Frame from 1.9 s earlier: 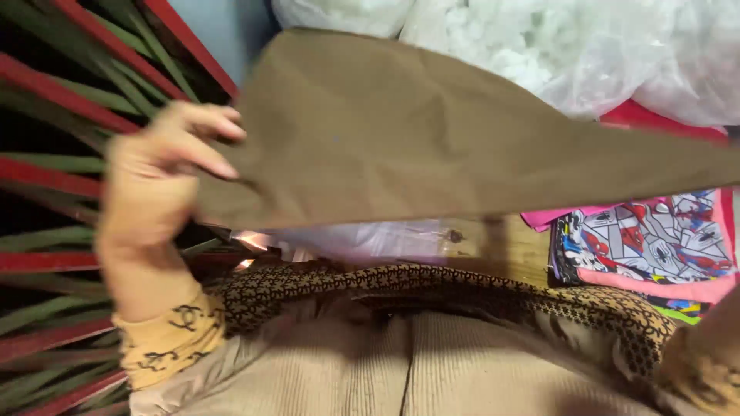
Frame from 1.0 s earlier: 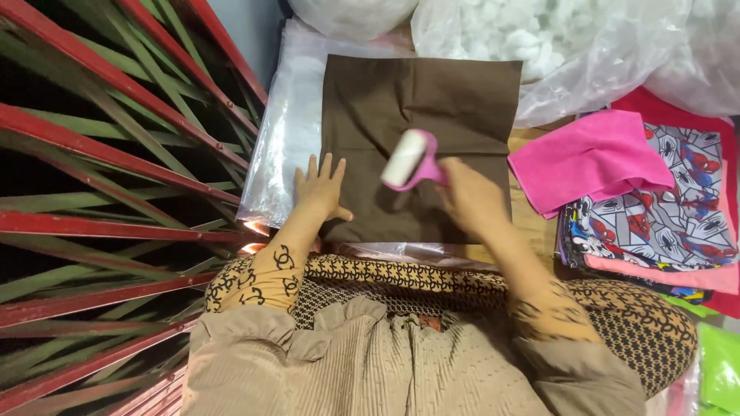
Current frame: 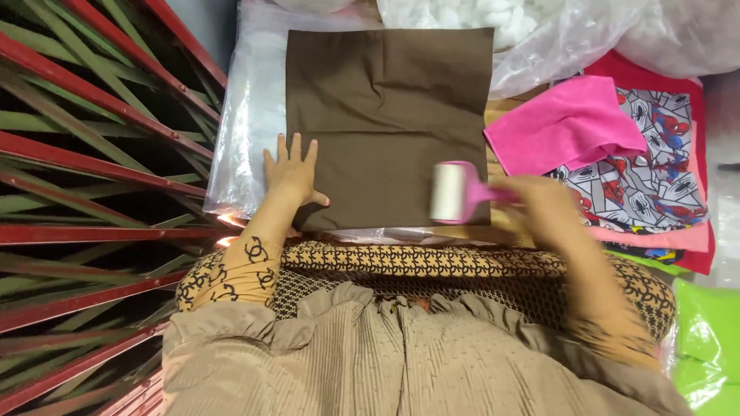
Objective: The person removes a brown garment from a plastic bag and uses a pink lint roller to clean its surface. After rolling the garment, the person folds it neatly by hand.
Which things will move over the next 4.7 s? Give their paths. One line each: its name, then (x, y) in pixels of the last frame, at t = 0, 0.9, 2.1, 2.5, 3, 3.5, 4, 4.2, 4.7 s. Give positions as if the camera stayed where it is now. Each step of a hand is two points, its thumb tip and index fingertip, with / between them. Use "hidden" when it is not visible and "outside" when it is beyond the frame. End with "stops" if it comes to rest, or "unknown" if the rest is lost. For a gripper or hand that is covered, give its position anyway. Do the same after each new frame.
brown fabric garment: (388, 127) (390, 133) (392, 149) (395, 156) (396, 157) (398, 158) (377, 146) (386, 149) (390, 152)
pink lint roller: (460, 193) (467, 137) (474, 135) (394, 111) (396, 101) (347, 81) (287, 74) (376, 106) (457, 171)
left hand: (327, 207)/(313, 147) (333, 194)/(319, 136) (333, 179)/(317, 133) (329, 160)/(314, 116) (324, 169)/(325, 119) (333, 185)/(320, 154) (331, 188)/(318, 166) (323, 182)/(313, 149) (364, 133)/(355, 106)
right hand: (500, 212)/(490, 193) (492, 142)/(488, 127) (497, 136)/(495, 125) (426, 110)/(422, 100) (430, 101)/(424, 87) (383, 82)/(377, 71) (321, 86)/(314, 68) (408, 108)/(400, 92) (487, 182)/(485, 163)

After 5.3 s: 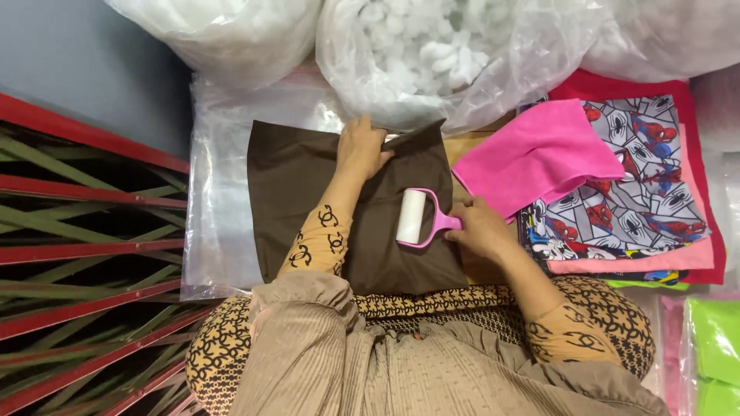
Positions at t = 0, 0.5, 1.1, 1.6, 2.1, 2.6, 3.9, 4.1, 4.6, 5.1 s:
brown fabric garment: (361, 208) (370, 216) (308, 180) (317, 197) (319, 192) (315, 200) (321, 201) (322, 196) (325, 205) (357, 201)
pink lint roller: (423, 218) (442, 215) (275, 70) (326, 156) (410, 185) (422, 189) (430, 190) (416, 201) (417, 203) (444, 187)
left hand: (390, 154)/(381, 142) (346, 135)/(346, 134) (178, 180)/(165, 207) (296, 216)/(279, 178) (293, 245)/(283, 194) (300, 258)/(284, 206) (309, 209)/(294, 189) (312, 162)/(299, 138) (247, 129)/(238, 112) (332, 145)/(322, 123)
right hand: (445, 237)/(449, 221) (494, 234)/(482, 212) (305, 47)/(311, 49) (357, 182)/(358, 150) (443, 201)/(439, 180) (453, 202)/(444, 184) (452, 226)/(454, 207) (429, 230)/(438, 215) (453, 220)/(446, 197) (472, 199)/(472, 182)

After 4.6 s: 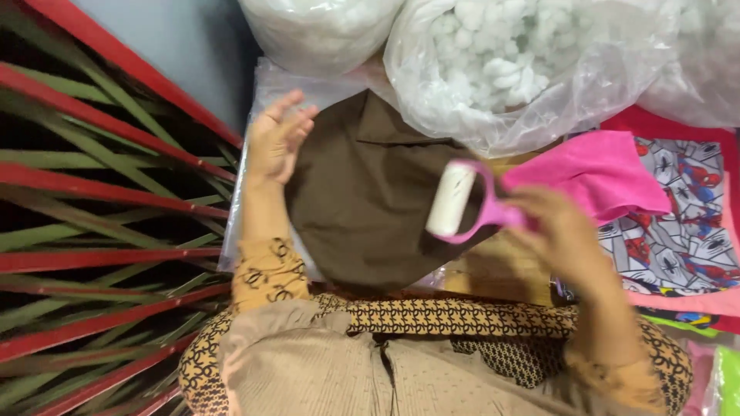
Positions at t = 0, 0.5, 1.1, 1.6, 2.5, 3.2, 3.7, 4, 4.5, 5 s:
brown fabric garment: (376, 194) (399, 198) (397, 195) (376, 175) (376, 176) (375, 170) (371, 167) (367, 173) (364, 174) (364, 180)
pink lint roller: (466, 205) (493, 194) (497, 173) (398, 165) (458, 256) (431, 284) (430, 256) (449, 277) (377, 190) (392, 263)
left hand: (314, 113)/(305, 96) (378, 144)/(373, 121) (285, 119)/(289, 124) (345, 183)/(332, 161) (320, 203)/(302, 183) (347, 204)/(322, 185) (365, 198)/(339, 175) (352, 207)/(331, 183) (325, 209)/(302, 192) (349, 206)/(325, 188)
right hand: (501, 225)/(496, 203) (520, 209)/(522, 193) (533, 180)/(532, 165) (426, 179)/(423, 161) (472, 272)/(472, 253) (459, 307)/(454, 289) (463, 279)/(457, 261) (472, 289)/(468, 269) (402, 204)/(400, 188) (424, 275)/(417, 258)

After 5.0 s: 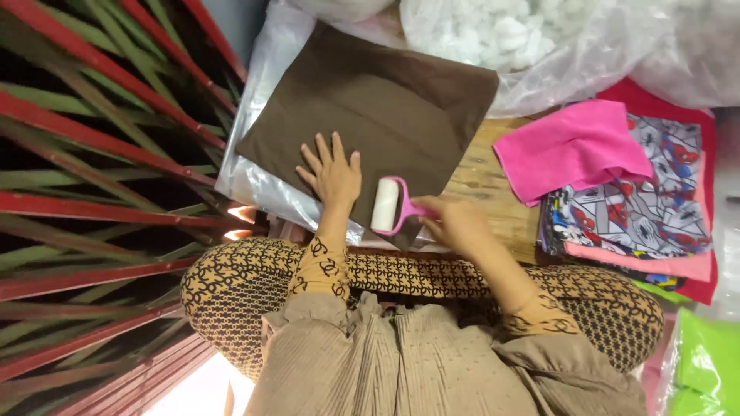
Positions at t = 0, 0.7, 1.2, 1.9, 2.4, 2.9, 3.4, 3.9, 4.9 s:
brown fabric garment: (372, 129) (381, 118) (379, 118) (370, 145) (374, 144) (372, 145) (370, 144) (378, 145) (382, 150)
pink lint roller: (395, 206) (376, 187) (415, 153) (415, 136) (433, 155) (511, 175) (477, 147) (355, 136) (456, 186)
left hand: (356, 153)/(333, 135) (344, 134)/(326, 116) (373, 146)/(350, 124) (364, 179)/(346, 156) (355, 165)/(330, 144) (346, 158)/(328, 134) (340, 156)/(317, 136) (318, 159)/(300, 140) (403, 147)/(379, 120)
right hand: (425, 218)/(420, 204) (400, 208)/(398, 191) (436, 173)/(439, 155) (439, 155)/(438, 138) (457, 173)/(453, 155) (532, 180)/(527, 167) (504, 155)/(499, 142) (381, 142)/(378, 131) (480, 213)/(478, 200)

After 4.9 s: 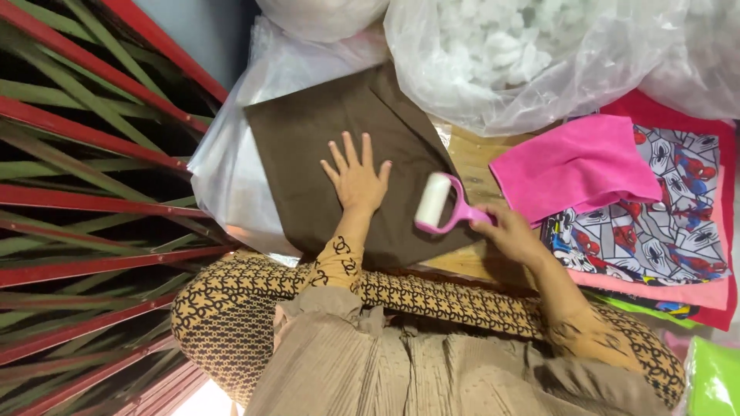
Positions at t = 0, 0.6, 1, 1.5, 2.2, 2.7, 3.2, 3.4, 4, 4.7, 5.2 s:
brown fabric garment: (370, 168) (396, 186) (390, 182) (390, 190) (385, 184) (375, 172) (369, 171) (362, 169) (367, 168) (393, 172) (464, 97)
pink lint roller: (445, 205) (363, 136) (441, 194) (536, 177) (396, 139) (478, 174) (514, 188) (398, 178) (504, 198) (528, 158) (531, 158)
left hand: (390, 164)/(366, 138) (332, 172)/(313, 152) (328, 174)/(309, 153) (445, 192)/(435, 165) (355, 151)/(342, 128) (355, 136)/(344, 110) (335, 147)/(320, 123) (321, 150)/(310, 135) (405, 198)/(387, 165) (449, 130)/(440, 126) (468, 22)/(455, 10)
right hand: (469, 233)/(468, 219) (380, 155)/(380, 134) (459, 220)/(450, 201) (570, 217)/(571, 191) (428, 160)/(420, 143) (504, 194)/(498, 175) (522, 201)/(521, 184) (430, 193)/(414, 175) (534, 230)/(527, 208) (503, 190)/(512, 168) (458, 208)/(462, 163)

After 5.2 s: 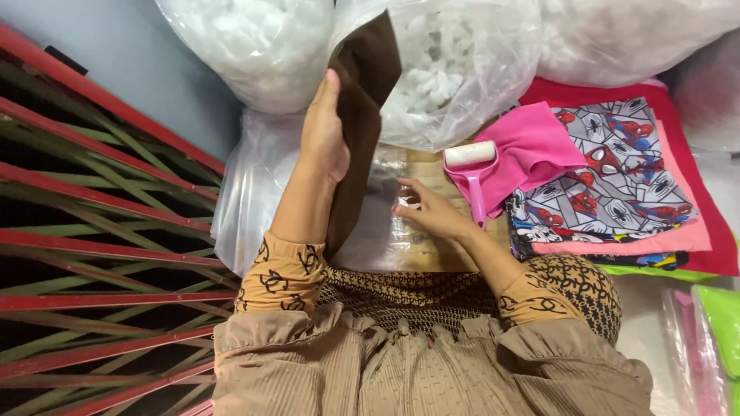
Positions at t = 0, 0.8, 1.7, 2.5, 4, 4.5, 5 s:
brown fabric garment: (358, 121) (438, 141) (409, 161) (411, 163) stops
left hand: (327, 72)/(336, 67) (396, 185)/(387, 151) (401, 204)/(402, 161) (409, 199)/(409, 189) (406, 194)/(398, 180) (410, 196)/(410, 189) (409, 200)/(407, 200)
right hand: (391, 209)/(397, 176) (434, 187)/(414, 170) (422, 187)/(422, 175) (412, 197)/(412, 181) (417, 198)/(419, 197) (418, 193)/(424, 184) (454, 157)/(454, 158)

